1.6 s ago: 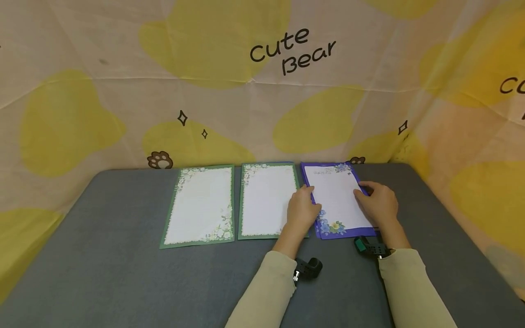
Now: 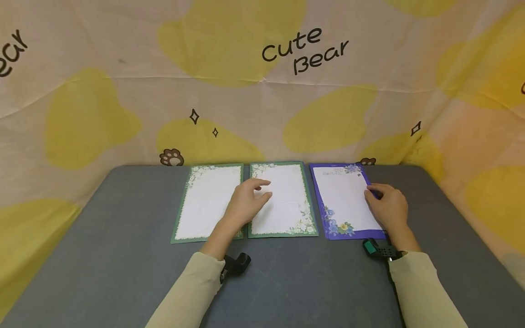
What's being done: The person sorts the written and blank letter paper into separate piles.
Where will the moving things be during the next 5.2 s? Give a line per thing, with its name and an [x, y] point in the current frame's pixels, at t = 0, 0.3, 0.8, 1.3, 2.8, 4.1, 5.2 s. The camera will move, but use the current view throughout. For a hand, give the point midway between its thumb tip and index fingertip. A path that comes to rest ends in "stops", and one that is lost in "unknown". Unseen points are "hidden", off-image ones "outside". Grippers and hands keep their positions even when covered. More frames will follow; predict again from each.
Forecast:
left hand: [268, 189] [261, 191] [262, 195] [263, 197] [268, 201] [270, 200] [260, 186]
right hand: [366, 189] [365, 189] [366, 190] [327, 183] [293, 207] [306, 186] [307, 184]

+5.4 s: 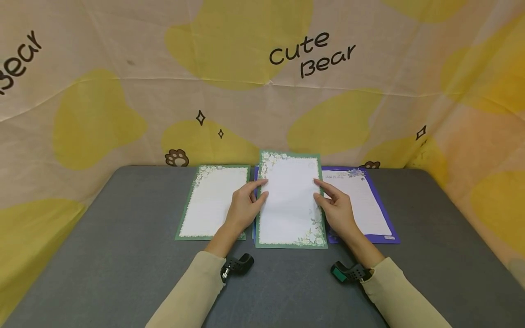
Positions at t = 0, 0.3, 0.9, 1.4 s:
green-bordered floral letter paper: [290, 199] [293, 195] [290, 195] [275, 182]
left hand: [265, 187] [266, 190] [263, 185] [245, 172]
right hand: [312, 187] [314, 188] [312, 185] [295, 170]

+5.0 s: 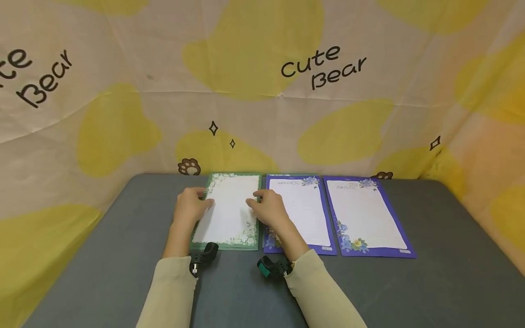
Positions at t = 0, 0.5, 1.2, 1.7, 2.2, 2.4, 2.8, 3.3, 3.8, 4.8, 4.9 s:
left hand: [205, 194] [204, 191] [260, 193] [277, 202] [278, 208] stops
right hand: [247, 196] [248, 190] [302, 198] [311, 204] [309, 207] [308, 209] [307, 211] [308, 210] [315, 201] [315, 197] [316, 196]

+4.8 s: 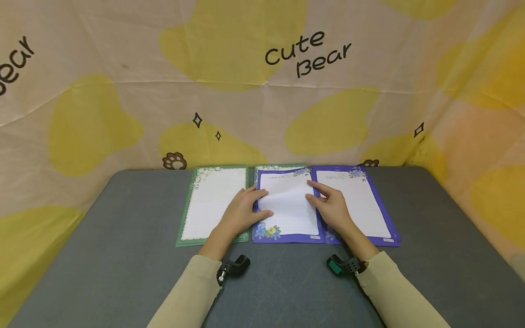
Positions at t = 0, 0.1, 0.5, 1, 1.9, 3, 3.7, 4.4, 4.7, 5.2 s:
purple-bordered floral letter paper: [287, 204] [288, 203] [289, 201] [287, 196] [303, 191] [354, 188] [353, 200] [351, 202] stops
left hand: [268, 203] [268, 204] [265, 199] [258, 189] [272, 188] [324, 186] [324, 198] stops
right hand: [303, 188] [304, 188] [304, 187] [304, 184] [321, 178] [374, 169] [369, 184] [367, 190] stops

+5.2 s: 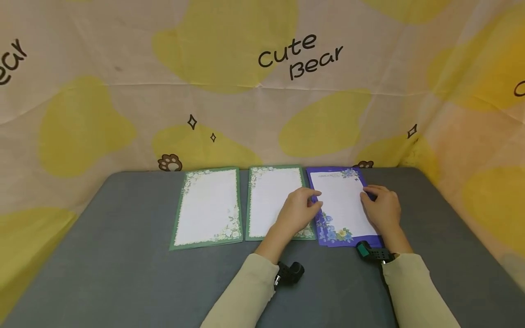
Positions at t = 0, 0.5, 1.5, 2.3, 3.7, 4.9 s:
green-bordered floral letter paper: [277, 202] [277, 202] [277, 202] [279, 205] [280, 203] [288, 199]
left hand: [317, 199] [276, 191] [266, 201] [270, 207] [266, 202] [259, 184]
right hand: [361, 191] [363, 191] [324, 186] [291, 209] [304, 188] [304, 183]

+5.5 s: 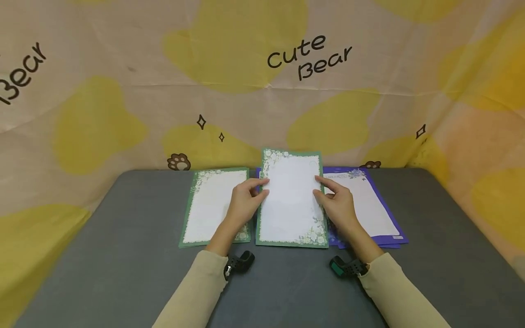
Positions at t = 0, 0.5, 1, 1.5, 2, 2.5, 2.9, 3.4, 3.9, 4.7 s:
green-bordered floral letter paper: [292, 197] [274, 184] [240, 173] [229, 178] [224, 188] [221, 196] [221, 202] [221, 206] stops
left hand: [266, 187] [248, 173] [211, 164] [201, 166] [196, 173] [196, 181] [196, 187] [197, 194] [195, 195] [244, 190]
right hand: [311, 183] [294, 169] [263, 158] [252, 165] [246, 173] [243, 182] [242, 188] [243, 191] [243, 195] [265, 201]

